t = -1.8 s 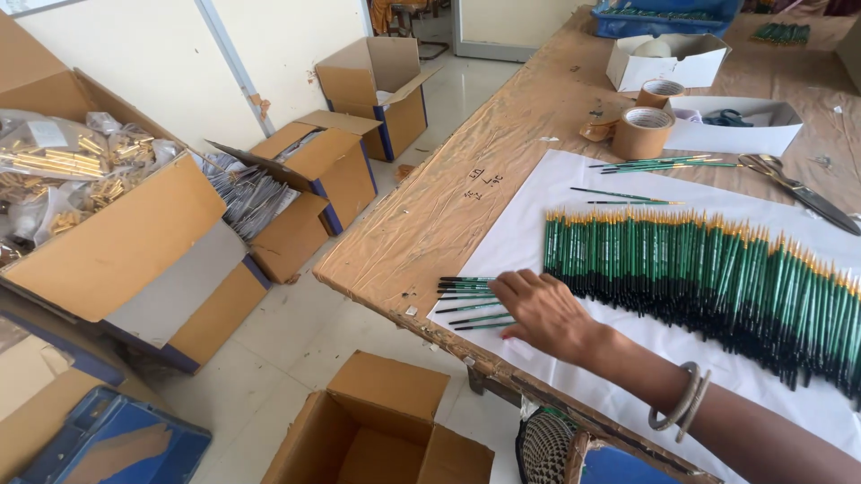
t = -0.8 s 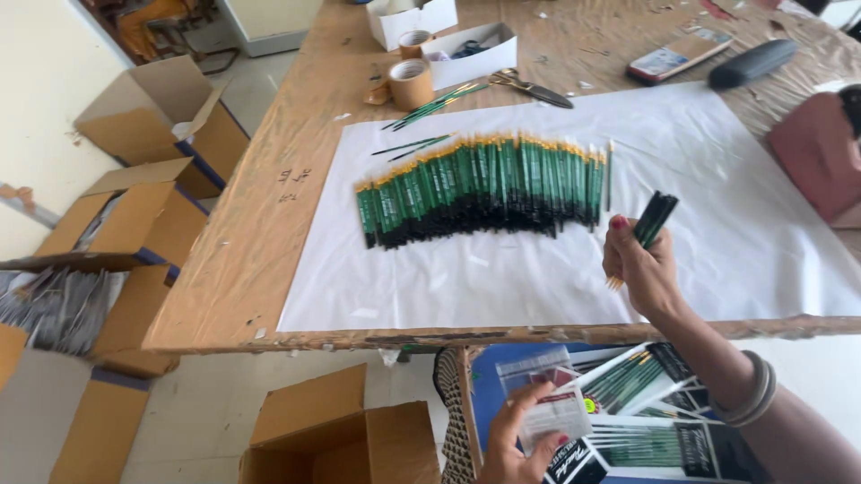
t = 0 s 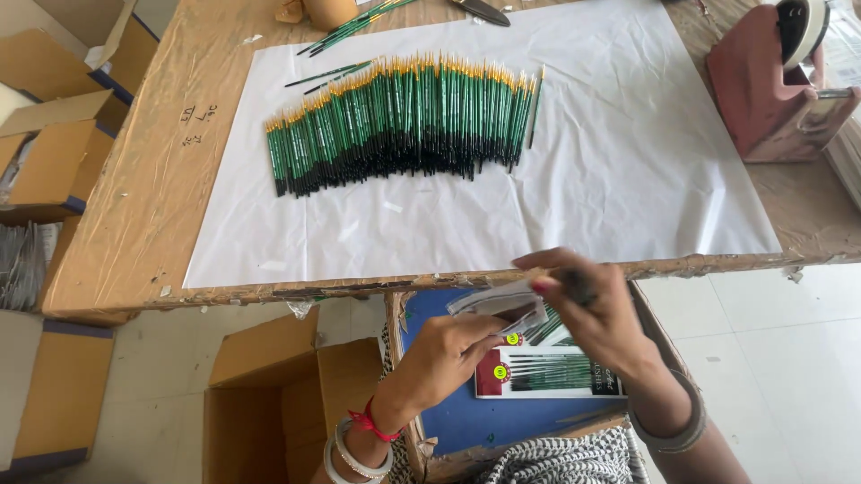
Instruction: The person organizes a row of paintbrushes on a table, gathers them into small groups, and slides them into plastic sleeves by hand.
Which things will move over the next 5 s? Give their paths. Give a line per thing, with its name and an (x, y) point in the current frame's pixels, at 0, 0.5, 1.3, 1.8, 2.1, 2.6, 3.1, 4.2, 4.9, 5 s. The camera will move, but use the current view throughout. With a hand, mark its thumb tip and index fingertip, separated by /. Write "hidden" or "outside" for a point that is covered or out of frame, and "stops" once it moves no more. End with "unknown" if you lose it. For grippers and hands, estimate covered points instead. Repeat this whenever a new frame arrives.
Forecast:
small bunch of green paintbrushes: (572, 289) (540, 269) hidden hidden hidden hidden hidden hidden hidden hidden
plastic brush sleeve with printed card: (504, 309) (509, 293) (523, 310) (518, 350) (515, 371) (529, 382) (511, 370) (521, 378) (550, 287) (617, 289)
plastic brush sleeve with printed card: hidden hidden (473, 296) (463, 316) (477, 315) (482, 326) (480, 315) (457, 333) (493, 399) (493, 399)
left hand: (500, 343)/(504, 323) (516, 327)/(510, 315) (449, 298)/(430, 227) (485, 323)/(493, 310) (495, 329)/(504, 312) (512, 368)/(526, 336) (494, 345)/(508, 315) (481, 352)/(477, 347) (467, 360)/(464, 330) (429, 349)/(424, 328)
right hand: (550, 282)/(537, 289) (521, 255)/(511, 254) (513, 348)/(508, 339) (541, 352)/(532, 354) (563, 322)/(563, 305) (534, 335)/(530, 315) (611, 312)/(598, 292) (539, 373)/(530, 332) (596, 315)/(590, 313) (658, 305)/(647, 302)

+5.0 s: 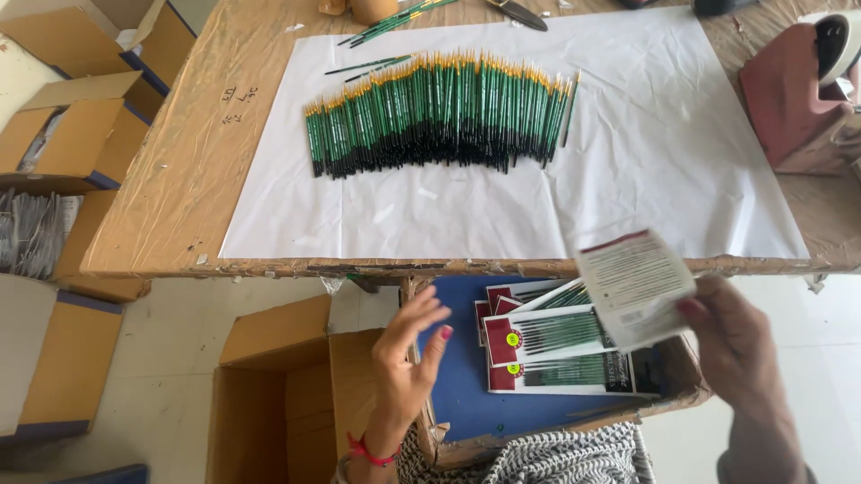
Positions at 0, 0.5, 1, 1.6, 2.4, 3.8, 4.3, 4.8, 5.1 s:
plastic brush sleeve with printed card: (638, 289) (557, 315) (489, 297) (481, 296) hidden (564, 320) stops
blue tray with taped edges: (545, 360) (520, 371) (505, 365) (503, 314) stops
large bunch of green paintbrushes: hidden hidden hidden hidden hidden (557, 186) (580, 185) (576, 188) (568, 189)
left hand: (448, 336)/(445, 315) (388, 375)/(379, 342) (382, 380)/(367, 346) (428, 356)/(411, 322) (476, 353)/(470, 346) (558, 182)/(555, 189) (575, 216)/(579, 206) (569, 213)/(575, 210) (568, 217)/(572, 209)
right hand: (680, 305)/(669, 303) (596, 308)/(579, 299) (498, 284)/(488, 273) (511, 282)/(497, 274) (509, 329)/(499, 322) (538, 222)/(531, 218) (548, 226)/(544, 214) (545, 226)/(541, 217) (539, 229)/(537, 218)

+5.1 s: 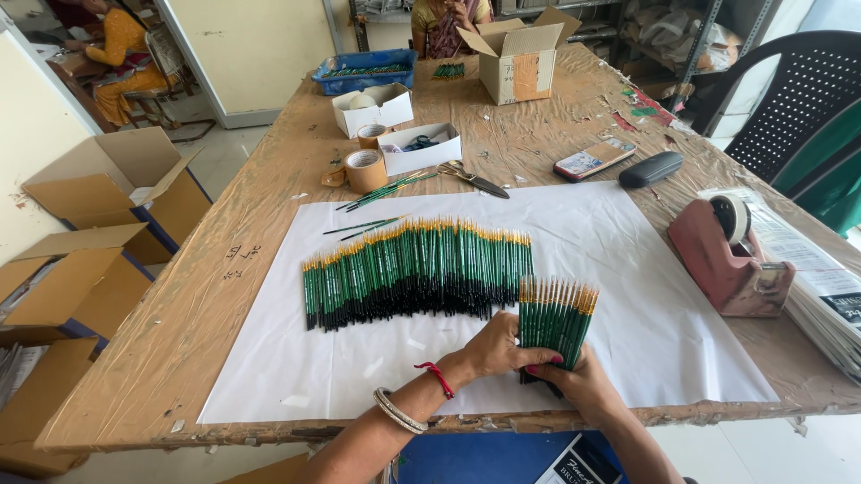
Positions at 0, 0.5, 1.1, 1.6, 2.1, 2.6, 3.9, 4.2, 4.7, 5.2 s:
large bunch of green paintbrushes: (553, 329) (552, 330) (552, 330) (550, 335) (550, 335) (552, 336) (548, 336) (550, 333) (573, 327) (558, 329)
single green paintbrush: hidden hidden hidden hidden hidden hidden hidden hidden (554, 410) outside
left hand: (557, 358)/(559, 349) (561, 363)/(562, 344) (559, 360)/(562, 342) (498, 284)/(534, 285) (535, 300)/(547, 297) (546, 313)/(558, 306) (558, 331)/(558, 321) (552, 325)/(555, 312) (457, 235)/(464, 235) (519, 370)/(519, 367)
right hand: (530, 367)/(527, 356) (530, 367)/(528, 357) (529, 367)/(529, 357) (526, 369)/(523, 359) (527, 371)/(523, 362) (526, 373)/(523, 364) (527, 372)/(520, 360) (528, 371)/(523, 361) (542, 353)/(534, 346) (531, 360)/(525, 350)

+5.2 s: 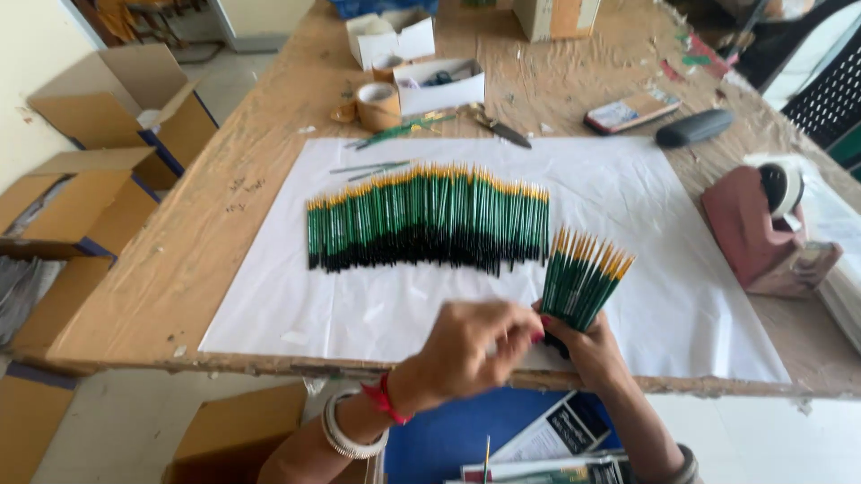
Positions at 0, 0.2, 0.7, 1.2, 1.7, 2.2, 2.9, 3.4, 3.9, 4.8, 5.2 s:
large bunch of green paintbrushes: (579, 289) (576, 291) (570, 283) (576, 278) (569, 280) (561, 278) (559, 280) (573, 278) (573, 276) (579, 281) (580, 283)
single green paintbrush: (487, 464) outside (491, 393) (531, 302) hidden hidden hidden hidden hidden hidden hidden
left hand: (532, 332)/(533, 328) outside (511, 415)/(529, 409) (529, 267)/(515, 274) (554, 278)/(565, 234) (563, 301)/(574, 287) (567, 314)/(589, 296) (557, 278)/(563, 259) (532, 238)/(543, 238) (527, 230)/(537, 235) (533, 234)/(544, 247)
right hand: (545, 318)/(539, 307) (540, 323)/(532, 302) (540, 313)/(532, 303) (542, 306)/(534, 302) (538, 307)/(528, 297) (541, 306)/(533, 300) (528, 316)/(526, 307) (536, 310)/(532, 299) (535, 309)/(529, 299) (542, 306)/(533, 283) (542, 310)/(537, 281)

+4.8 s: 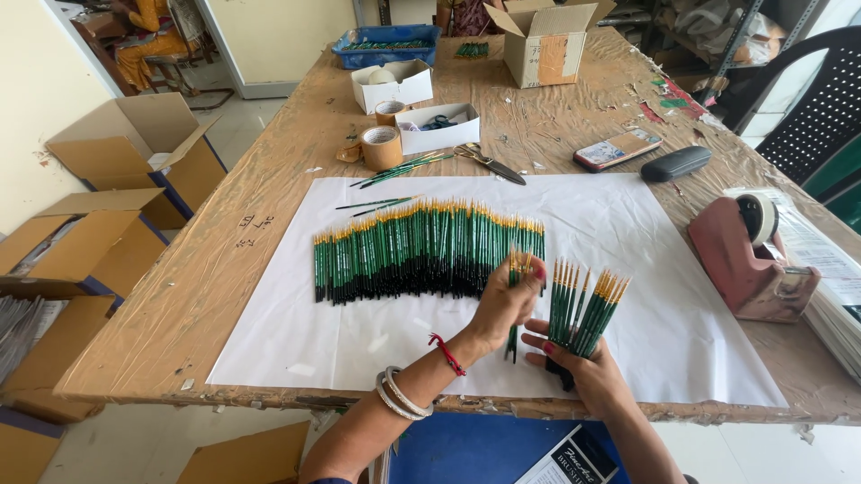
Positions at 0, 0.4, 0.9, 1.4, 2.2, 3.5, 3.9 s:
large bunch of green paintbrushes: (581, 317) (582, 319) (581, 322) (574, 322) (590, 307) (567, 310) (564, 310)
small bunch of green paintbrushes: (517, 302) (519, 306) (526, 308) (523, 302) (487, 323) (291, 332) (291, 332)
left hand: (532, 271)/(541, 275) (538, 275)/(548, 286) (563, 291)/(562, 304) (568, 298)/(572, 295) (502, 318)/(492, 333) (587, 341)/(596, 314) (590, 340)/(607, 332)
right hand: (548, 342)/(538, 320) (548, 346)/(541, 318) (544, 348)/(533, 327) (543, 346)/(530, 330) (567, 324)/(553, 331) (550, 341)/(543, 336) (551, 351)/(539, 347)

